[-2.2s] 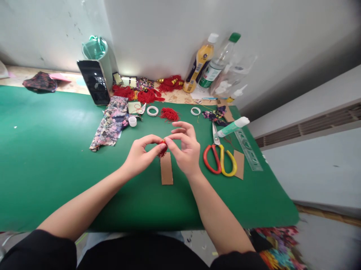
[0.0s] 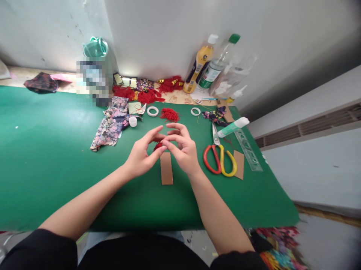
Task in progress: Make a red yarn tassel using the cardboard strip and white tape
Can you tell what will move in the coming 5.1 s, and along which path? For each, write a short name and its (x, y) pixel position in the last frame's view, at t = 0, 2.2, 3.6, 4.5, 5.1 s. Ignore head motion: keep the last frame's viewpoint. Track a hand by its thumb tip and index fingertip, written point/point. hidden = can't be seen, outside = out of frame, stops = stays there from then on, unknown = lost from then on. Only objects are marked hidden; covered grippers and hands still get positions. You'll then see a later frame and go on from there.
right hand: (163, 141)/(162, 144) (146, 158)/(158, 170) (166, 142)/(165, 144) (167, 140)/(166, 143) (165, 138)/(166, 141)

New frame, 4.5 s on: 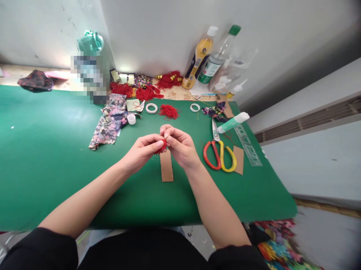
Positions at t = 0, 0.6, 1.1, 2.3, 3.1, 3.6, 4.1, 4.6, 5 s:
left hand: (166, 142)/(166, 146) (164, 140)/(166, 145) (165, 141)/(164, 145) (166, 142)/(159, 151) (155, 133)/(163, 128) (162, 134)/(164, 135) (167, 141)/(165, 149) (163, 146)/(163, 153) (156, 153)/(161, 144)
right hand: (166, 137)/(165, 140) (164, 135)/(165, 138) (165, 135)/(164, 137) (162, 137)/(160, 138) (162, 134)/(161, 137) (162, 136)/(160, 137) (167, 132)/(166, 134) (175, 129)/(174, 130) (169, 132)/(168, 133)

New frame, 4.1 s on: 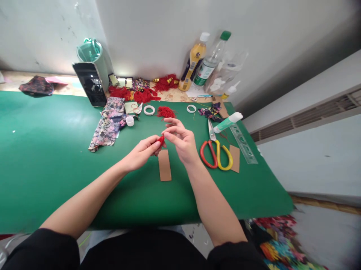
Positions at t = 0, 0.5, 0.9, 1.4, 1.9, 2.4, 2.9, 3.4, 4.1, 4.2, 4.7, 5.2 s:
small red yarn tassel: (161, 141) (164, 141) (163, 141) (163, 146) (160, 148) (157, 147) (156, 146) (155, 145) (154, 151) (153, 152) (155, 156) (156, 158)
scissors with red and yellow handles: (214, 145) (214, 145) (214, 145) (214, 145) (214, 145) (213, 143) (212, 143) (228, 153) (210, 174) (210, 174) (205, 173) (205, 173)
left hand: (164, 141)/(163, 149) (160, 146)/(161, 153) (154, 153)/(159, 144) (164, 160)/(178, 158) (161, 144)/(175, 150) (161, 138)/(173, 143) (160, 138)/(172, 143) (158, 136)/(169, 141) (153, 138)/(166, 143) (154, 139)/(167, 145) (157, 143)/(170, 151) (158, 145)/(171, 153)
right hand: (163, 133)/(163, 134) (171, 129)/(170, 130) (165, 132)/(164, 134) (160, 133)/(162, 136) (165, 127)/(160, 130) (210, 156)/(214, 151) (209, 153)/(214, 152) (232, 167)/(211, 159) (237, 201)/(215, 180) (232, 200)/(216, 179) (230, 198)/(214, 178) (211, 193)/(215, 177)

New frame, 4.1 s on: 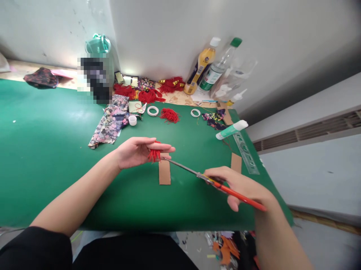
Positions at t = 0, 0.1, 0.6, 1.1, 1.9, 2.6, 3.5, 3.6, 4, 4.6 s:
small red yarn tassel: (155, 153) (155, 154) (156, 158) stops
scissors with red and yellow handles: (212, 181) (212, 182) (207, 180) (207, 180) (204, 176) (201, 177) (200, 174) stops
left hand: (156, 139)/(169, 146) (156, 140)/(169, 148) (159, 144)/(172, 154) (159, 146)/(173, 156) (158, 144)/(172, 153) (161, 147)/(173, 156) stops
right hand: (240, 212)/(216, 187) (234, 212)/(217, 187) (232, 208)/(214, 185) (211, 202)/(216, 185) (201, 187)/(209, 181) (199, 187)/(203, 181) (198, 184)/(203, 181) (198, 184)/(203, 181) (197, 185)/(202, 180) (198, 185)/(199, 180)

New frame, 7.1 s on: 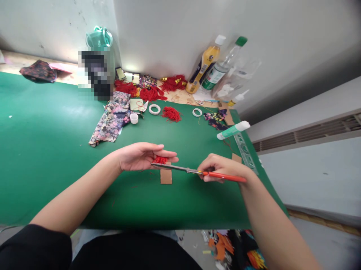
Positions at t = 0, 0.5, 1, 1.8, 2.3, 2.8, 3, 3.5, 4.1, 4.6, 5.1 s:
small red yarn tassel: (160, 160) (159, 160) (160, 151) (161, 141) (165, 146) (165, 148) (165, 148) (176, 134) (171, 141) (157, 136) (162, 143)
scissors with red and yellow handles: (198, 172) (199, 175) (204, 178) (212, 158) (215, 162) stops
left hand: (163, 147)/(176, 156) (164, 147)/(176, 156) (166, 143)/(175, 150) (169, 146)/(177, 151) (171, 156)/(180, 162) (171, 157)/(176, 165) (171, 157)/(173, 164) (169, 154)/(173, 158) (166, 148)/(170, 147) (163, 144)/(173, 132) (165, 155)/(177, 149)
right hand: (201, 181)/(206, 182) (202, 185)/(207, 185) (203, 188)/(208, 187) (210, 164)/(217, 162) (182, 141)/(178, 141) (164, 140)/(163, 142) (163, 139)/(164, 142) (183, 126)/(181, 127) (176, 134)/(172, 134) (165, 150)/(172, 145) (171, 148)/(172, 146)

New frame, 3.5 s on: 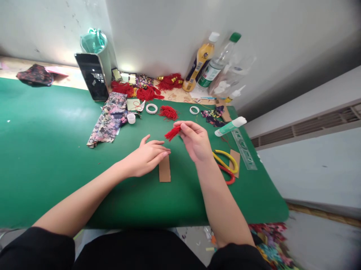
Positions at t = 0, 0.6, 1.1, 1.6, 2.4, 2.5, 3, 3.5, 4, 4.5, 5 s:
small red yarn tassel: (173, 133) (168, 140) (153, 135) (159, 142) (164, 143) (164, 144) (163, 148) (165, 153) (166, 151) (165, 155) (163, 156)
left hand: (167, 153)/(171, 157) (163, 146)/(167, 145) (159, 143)/(169, 131) (162, 153)/(173, 147) (160, 142)/(156, 139) (164, 142)/(158, 138) (166, 147)/(160, 138) (170, 150)/(162, 140) (169, 149)/(162, 140) (168, 150)/(160, 143) (169, 149)/(158, 141)
right hand: (179, 124)/(177, 125) (172, 132)/(169, 133) (163, 149)/(170, 144) (168, 146)/(169, 144) (171, 137)/(170, 138) (169, 139)/(169, 139) (166, 141)/(167, 142) (166, 143)/(166, 144) (168, 142)/(167, 143) (167, 144)/(167, 147) (165, 145)/(165, 147)

